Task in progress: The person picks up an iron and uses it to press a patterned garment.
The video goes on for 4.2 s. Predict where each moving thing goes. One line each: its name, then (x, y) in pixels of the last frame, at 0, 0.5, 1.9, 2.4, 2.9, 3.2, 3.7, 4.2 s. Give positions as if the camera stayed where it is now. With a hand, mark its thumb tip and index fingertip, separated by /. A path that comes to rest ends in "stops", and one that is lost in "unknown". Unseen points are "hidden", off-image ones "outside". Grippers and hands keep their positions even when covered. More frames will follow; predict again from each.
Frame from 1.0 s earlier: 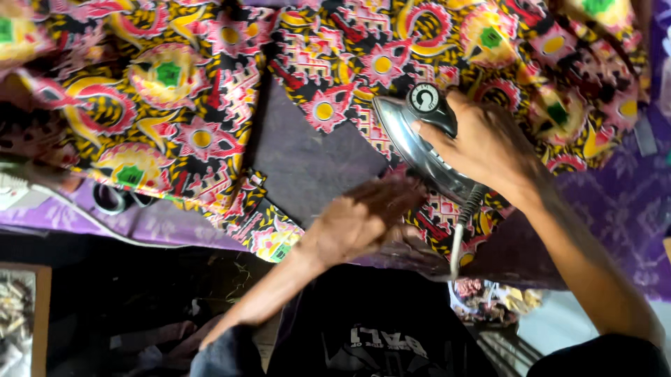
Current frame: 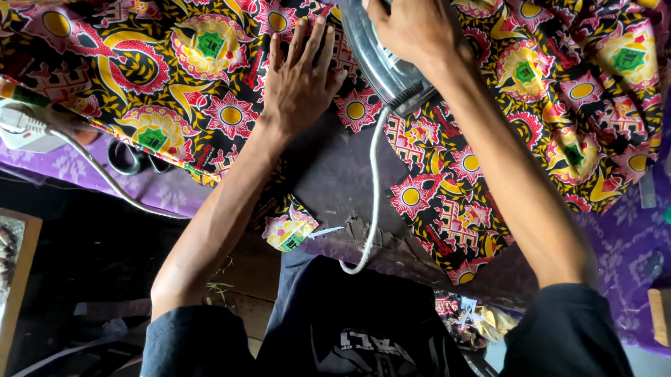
silver and black electric iron: (440, 128) (432, 113) (515, 227) (524, 199) (512, 246) (489, 217) (415, 92) (381, 41)
left hand: (343, 71)/(332, 31) (350, 71)/(343, 29) (431, 111)/(441, 63) (452, 196)/(475, 143) (449, 184)/(471, 137) (399, 96)/(398, 48) (355, 46)/(342, 7) (344, 46)/(337, 5)

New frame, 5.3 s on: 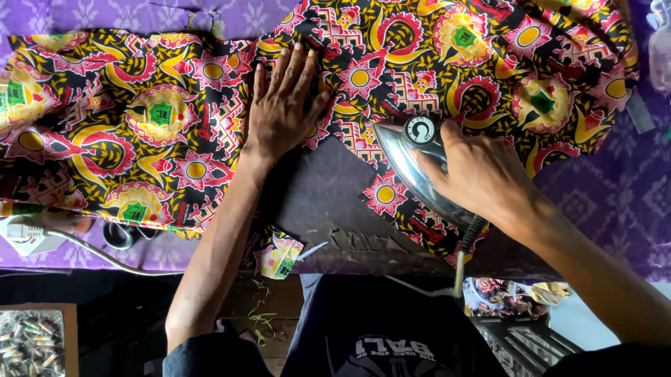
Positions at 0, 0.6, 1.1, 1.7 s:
silver and black electric iron: (425, 165) (443, 175) (656, 186) outside
right hand: (417, 155)/(449, 142) (444, 166)/(467, 146) (658, 210)/outside outside

